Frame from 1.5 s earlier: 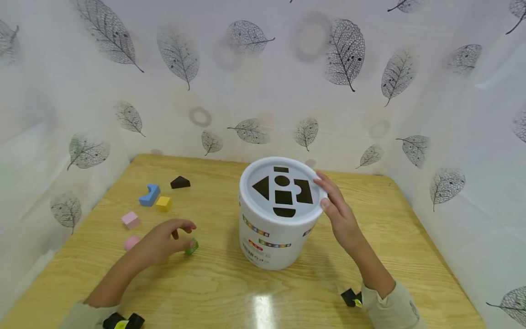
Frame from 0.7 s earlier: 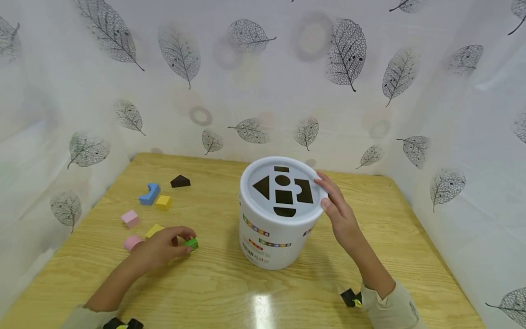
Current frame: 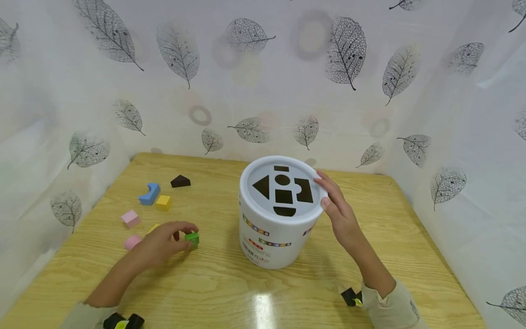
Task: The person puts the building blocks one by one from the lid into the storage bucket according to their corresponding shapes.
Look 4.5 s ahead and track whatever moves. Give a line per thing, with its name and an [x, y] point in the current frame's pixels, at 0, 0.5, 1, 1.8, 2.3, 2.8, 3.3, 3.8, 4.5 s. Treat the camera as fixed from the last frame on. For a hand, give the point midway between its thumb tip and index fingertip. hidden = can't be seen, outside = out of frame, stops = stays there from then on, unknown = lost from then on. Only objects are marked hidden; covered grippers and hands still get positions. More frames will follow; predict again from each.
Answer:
green rectangular block: [192, 239] [198, 215] [207, 185] [251, 160] [278, 161] [284, 165] hidden hidden hidden
left hand: [195, 237] [201, 215] [208, 186] [253, 160] [279, 161] [286, 164] [281, 164] [249, 164] [192, 173]

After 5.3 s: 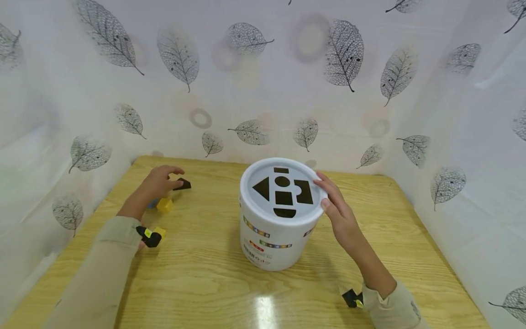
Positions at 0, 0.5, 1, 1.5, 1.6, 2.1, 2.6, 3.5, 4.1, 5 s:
dark brown triangular block: [182, 185] [183, 185] [186, 189] [185, 190] [185, 190] [186, 190] [187, 191] [190, 192] [193, 191] [198, 186]
left hand: [183, 177] [182, 182] [184, 186] [179, 186] [180, 186] [185, 188] [191, 189] [194, 191] [198, 191] [203, 184]

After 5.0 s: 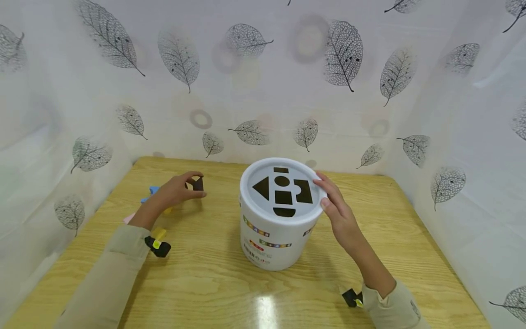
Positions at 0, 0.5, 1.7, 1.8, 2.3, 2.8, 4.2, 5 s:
dark brown triangular block: [198, 186] [207, 177] [254, 171] [258, 174] [262, 182] [263, 184] hidden hidden
left hand: [204, 184] [214, 176] [261, 173] [265, 176] [270, 185] [271, 186] [177, 176] [152, 188]

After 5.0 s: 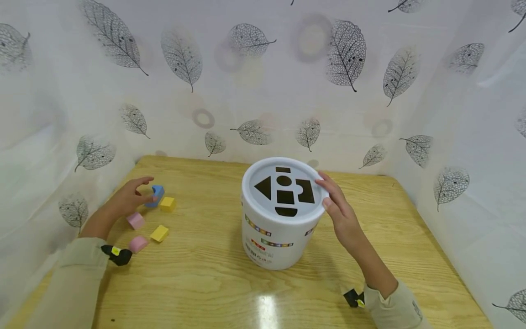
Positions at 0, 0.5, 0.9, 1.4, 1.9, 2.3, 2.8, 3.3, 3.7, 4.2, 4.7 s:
blue arch block: [156, 196] [155, 195] [155, 196] [154, 195] [158, 189] [170, 181] [192, 174] [221, 168] [247, 168] [283, 175] [301, 180]
left hand: [155, 187] [155, 195] [154, 195] [153, 193] [159, 185] [171, 178] [193, 171] [223, 165] [249, 165] [285, 174] [305, 178]

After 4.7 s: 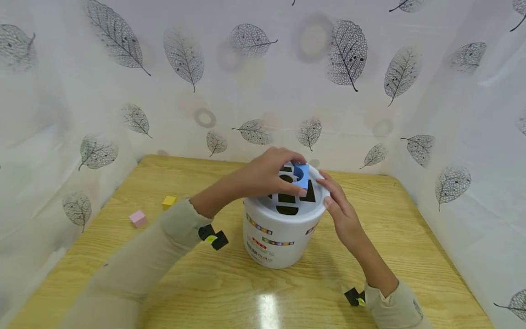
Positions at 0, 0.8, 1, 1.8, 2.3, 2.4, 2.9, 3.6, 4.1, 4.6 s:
left hand: [306, 177] [313, 183] [312, 184] [306, 180] [252, 165] [238, 166] [187, 180] [169, 200] stops

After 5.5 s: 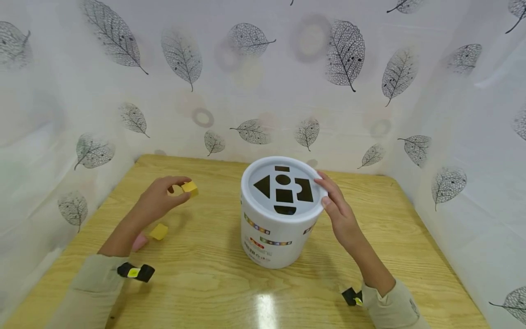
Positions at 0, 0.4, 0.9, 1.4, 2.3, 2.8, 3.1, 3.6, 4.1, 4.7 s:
yellow cube block: [190, 189] [205, 180] [241, 171] [279, 181] [285, 206] hidden hidden hidden hidden hidden
left hand: [190, 188] [205, 177] [241, 171] [278, 181] [284, 193] [239, 178] [198, 177] [155, 198] [136, 212] [136, 215]

